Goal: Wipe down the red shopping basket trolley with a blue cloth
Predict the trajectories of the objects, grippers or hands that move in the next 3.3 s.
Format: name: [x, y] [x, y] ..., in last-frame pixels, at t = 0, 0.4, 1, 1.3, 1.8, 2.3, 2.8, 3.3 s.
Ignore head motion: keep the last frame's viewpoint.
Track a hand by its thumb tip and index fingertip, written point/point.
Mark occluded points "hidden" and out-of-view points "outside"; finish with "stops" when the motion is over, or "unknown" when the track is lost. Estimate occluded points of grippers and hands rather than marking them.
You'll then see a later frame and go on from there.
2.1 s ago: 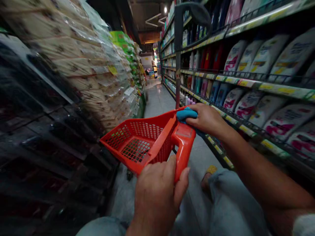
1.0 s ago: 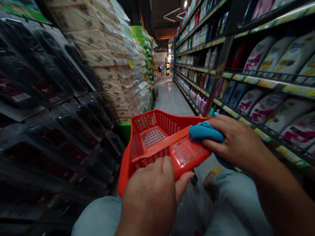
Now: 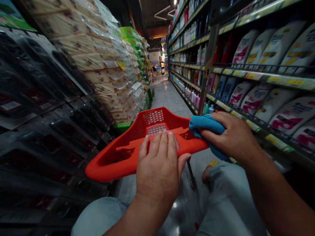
red shopping basket trolley: [153, 134] [151, 139] [138, 141] [138, 137] [148, 127] [155, 129] [159, 126] [155, 126]
blue cloth: [206, 125] [201, 136] [177, 165] [172, 154] [164, 139] [176, 133] [168, 141] [164, 139]
left hand: [187, 154]/[173, 135] [200, 157]/[186, 150] [164, 170]/[162, 175] [160, 155]/[154, 165] [148, 147]/[146, 149] [145, 145]/[144, 140] [154, 147]/[160, 135] [156, 132]/[154, 134]
right hand: [201, 128]/[202, 126] [196, 137]/[197, 135] [172, 167]/[171, 156] [167, 157]/[170, 147] [163, 138]/[163, 135] [172, 135]/[175, 132] [166, 145]/[171, 137] [165, 146]/[167, 135]

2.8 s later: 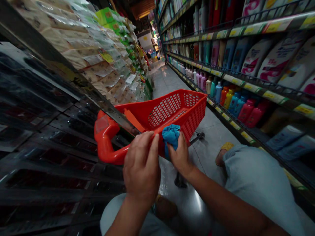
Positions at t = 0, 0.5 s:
left hand: [152, 149]/[156, 134] [155, 129]/[154, 130]

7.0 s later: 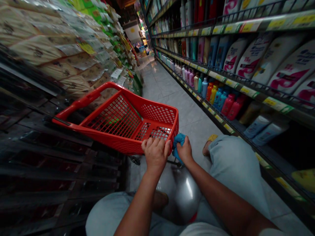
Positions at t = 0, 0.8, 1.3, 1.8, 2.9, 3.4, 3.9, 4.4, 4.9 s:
red shopping basket trolley: [129, 123] [130, 123] [131, 123] [132, 128] [133, 122] [140, 118] [148, 114] [151, 116] [150, 118]
blue cloth: [179, 142] [175, 153] [177, 150] [179, 150] [172, 151] [170, 156] [170, 149] [169, 147] [168, 147]
left hand: [169, 142]/[165, 148] [167, 146]/[163, 153] [165, 147]/[162, 155] [160, 159]/[157, 167] [158, 149]/[154, 154] [157, 149]/[153, 146] [160, 142]/[158, 148] [156, 153]/[153, 159] [158, 146]/[152, 151]
right hand: [179, 144]/[180, 138] [174, 147]/[176, 141] [176, 142]/[177, 142] [179, 142]/[181, 141] [173, 143]/[175, 141] [168, 147]/[171, 144] [167, 142]/[169, 140] [169, 145]/[171, 138] [166, 150]/[168, 140]

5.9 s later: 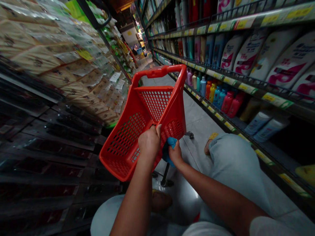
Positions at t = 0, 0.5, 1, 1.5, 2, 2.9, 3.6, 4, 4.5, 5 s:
blue cloth: [170, 146] [174, 136] [175, 125] [173, 131] [171, 121] [175, 125] [171, 141] [172, 146] [175, 148] [175, 128]
left hand: [159, 127]/[153, 133] [161, 122]/[154, 131] [160, 121]/[156, 130] [161, 121]/[156, 130] [161, 121]/[157, 130] [162, 121]/[157, 130] [161, 121]/[156, 130] stops
right hand: [170, 143]/[171, 136] [173, 136]/[177, 131] [175, 126]/[178, 121] [175, 129]/[178, 124] [170, 124]/[170, 114] [175, 130]/[176, 121] [173, 142]/[173, 134] [175, 144]/[176, 138] [178, 143]/[178, 139] [174, 131]/[176, 123]

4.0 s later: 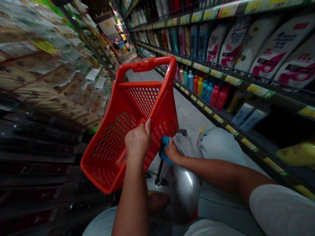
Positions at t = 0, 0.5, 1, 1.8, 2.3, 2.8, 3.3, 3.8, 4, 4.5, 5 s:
red shopping basket trolley: [135, 120] [136, 120] [136, 119] [141, 119] [143, 119] [140, 120] [135, 124] [126, 123] [126, 118] [124, 117] [121, 118]
blue cloth: [164, 146] [168, 148] [166, 128] [169, 114] [171, 114] [177, 104] [181, 112] [173, 126] [169, 134] [164, 133] [158, 111]
left hand: [149, 122]/[145, 132] [149, 121]/[145, 130] [148, 121]/[144, 129] [150, 124]/[148, 132] [152, 124]/[149, 132] [148, 127]/[146, 135] [135, 134]/[135, 143] [167, 95]/[162, 98] [162, 96]/[157, 98] [149, 99]/[147, 100] [145, 106]/[145, 106]
right hand: [167, 144]/[168, 137] [171, 142]/[171, 138] [165, 131]/[167, 122] [168, 120]/[168, 109] [173, 119]/[170, 107] [177, 106]/[178, 97] [177, 113]/[183, 106] [171, 128]/[174, 119] [171, 137]/[170, 127] [166, 138]/[166, 128] [155, 112]/[165, 107]

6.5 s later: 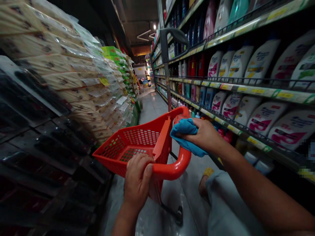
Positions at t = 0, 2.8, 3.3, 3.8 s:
red shopping basket trolley: [145, 147] hidden hidden [122, 153]
blue cloth: hidden [190, 145] [190, 132] [166, 133]

